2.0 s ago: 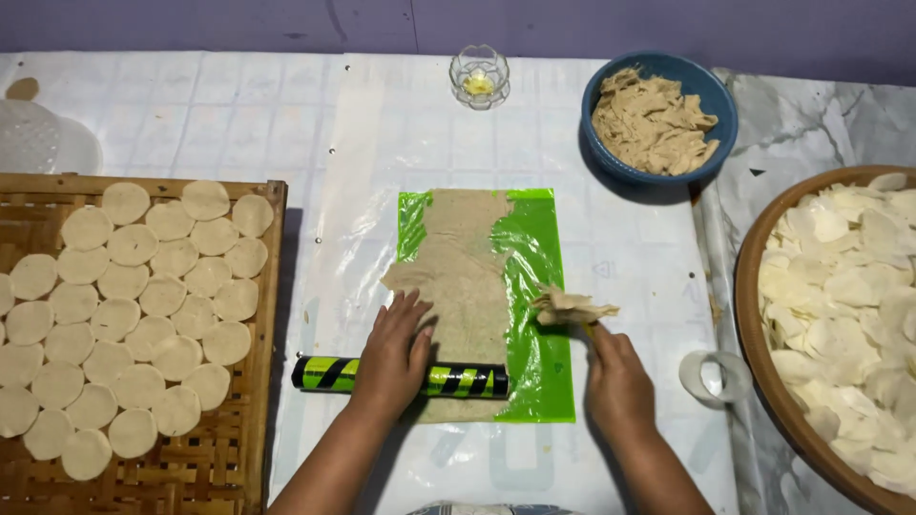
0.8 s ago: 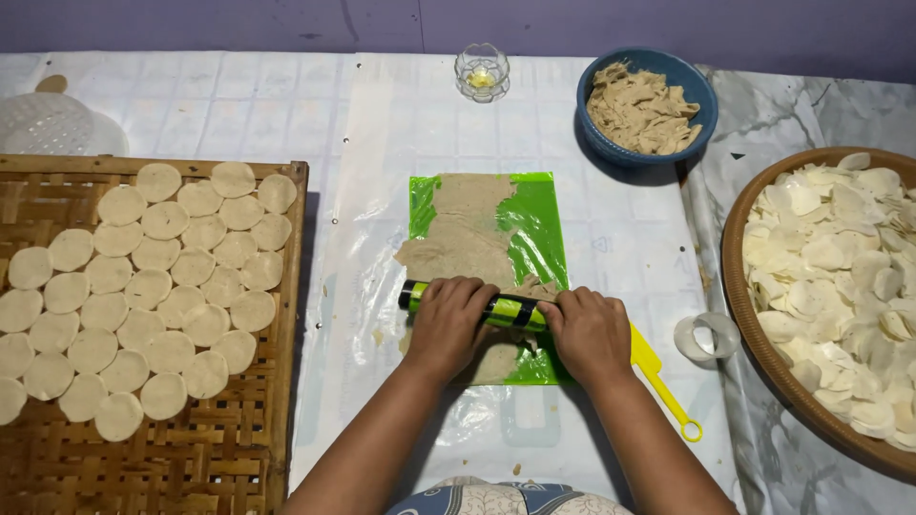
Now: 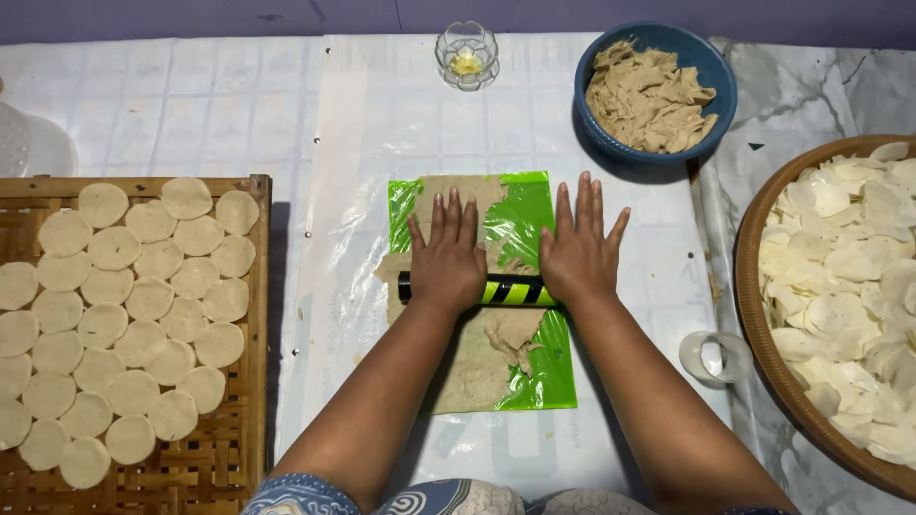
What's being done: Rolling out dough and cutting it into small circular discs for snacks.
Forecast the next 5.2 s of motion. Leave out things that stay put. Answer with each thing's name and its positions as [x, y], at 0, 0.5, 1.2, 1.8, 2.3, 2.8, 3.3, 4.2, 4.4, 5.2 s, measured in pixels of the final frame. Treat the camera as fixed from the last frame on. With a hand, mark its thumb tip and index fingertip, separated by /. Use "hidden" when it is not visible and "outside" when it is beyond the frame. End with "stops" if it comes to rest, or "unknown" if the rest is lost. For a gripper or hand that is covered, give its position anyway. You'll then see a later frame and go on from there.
green and black striped rolling pin: [501, 290] [497, 349] [496, 373] [508, 302] [498, 371] [516, 353] [502, 258] [495, 208] [494, 200] [494, 245]
left hand: [480, 245]/[471, 204] [471, 373]/[477, 325] [464, 366]/[460, 324] [466, 238]/[453, 199] [460, 371]/[453, 330] [461, 373]/[463, 336] [461, 222]/[448, 188] [466, 182]/[448, 155] [448, 179]/[428, 131] [457, 269]/[451, 229]
right hand: [547, 226]/[564, 185] [540, 350]/[558, 305] [533, 403]/[563, 354] [549, 237]/[566, 205] [536, 364]/[554, 321] [567, 373]/[566, 331] [531, 197]/[546, 166] [574, 136]/[567, 127] [578, 192]/[555, 148] [517, 267]/[545, 219]

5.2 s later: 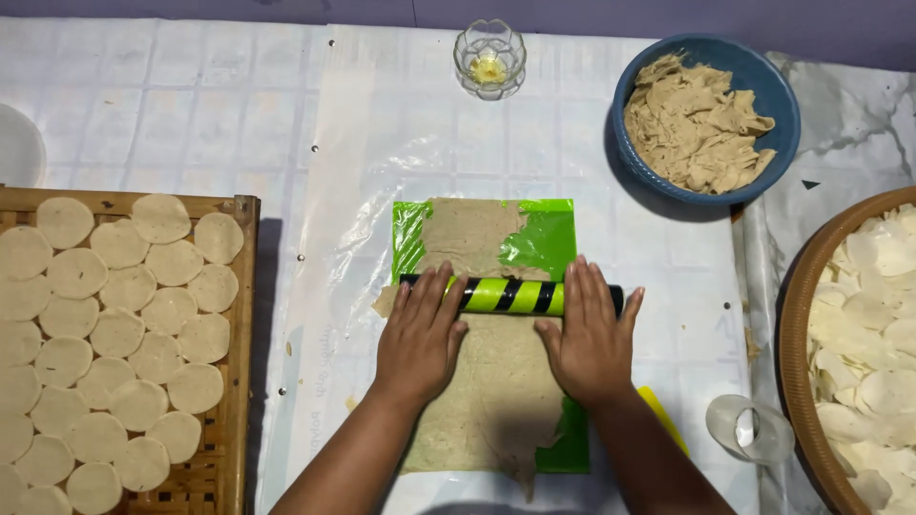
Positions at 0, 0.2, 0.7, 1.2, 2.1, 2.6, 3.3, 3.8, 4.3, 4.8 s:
green and black striped rolling pin: [511, 296] [510, 257] [508, 236] [488, 351] [486, 277] [480, 306] [484, 255] [485, 188] [519, 295] [518, 369]
left hand: [468, 322]/[465, 276] [475, 242]/[462, 203] [487, 253]/[467, 200] [447, 370]/[435, 338] [451, 247]/[435, 203] [464, 345]/[463, 286] [469, 258]/[452, 209] [456, 122]/[434, 94] [473, 291]/[472, 245] [469, 313]/[459, 262]
right hand: [534, 321]/[569, 269] [541, 227]/[571, 195] [555, 265]/[555, 222] [532, 369]/[536, 325] [525, 235]/[540, 200] [623, 306]/[602, 244] [491, 237]/[520, 197] [528, 101]/[535, 130] [567, 324]/[565, 274] [558, 314]/[576, 276]

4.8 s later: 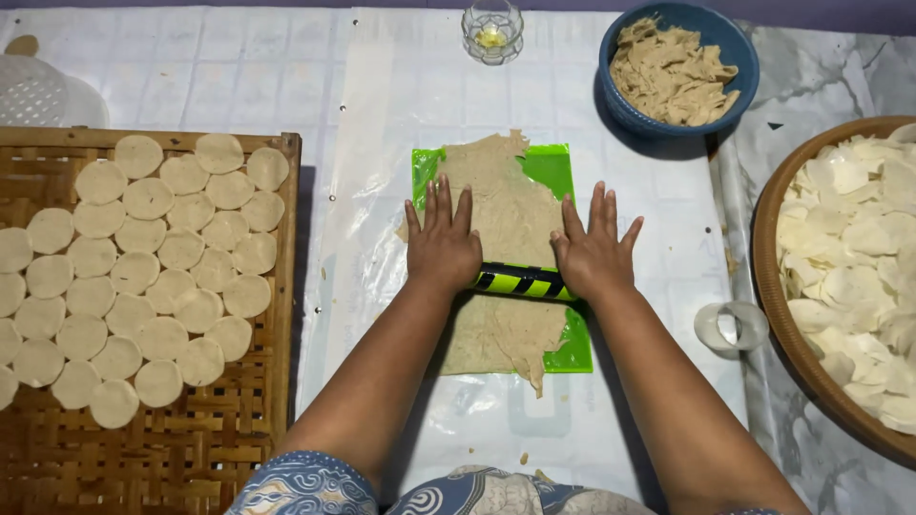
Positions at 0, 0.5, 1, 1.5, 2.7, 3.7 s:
green and black striped rolling pin: [521, 282] [524, 318] [514, 358] [516, 425] [506, 361] [399, 346]
left hand: [476, 231]/[466, 190] [482, 247]/[455, 203] [466, 330]/[463, 285] [455, 441]/[467, 408] [469, 369]/[466, 328] [411, 417]/[374, 399]
right hand: [554, 227]/[569, 199] [570, 250]/[591, 213] [555, 315]/[562, 281] [569, 445]/[571, 400] [541, 350]/[553, 312] [661, 387]/[663, 375]

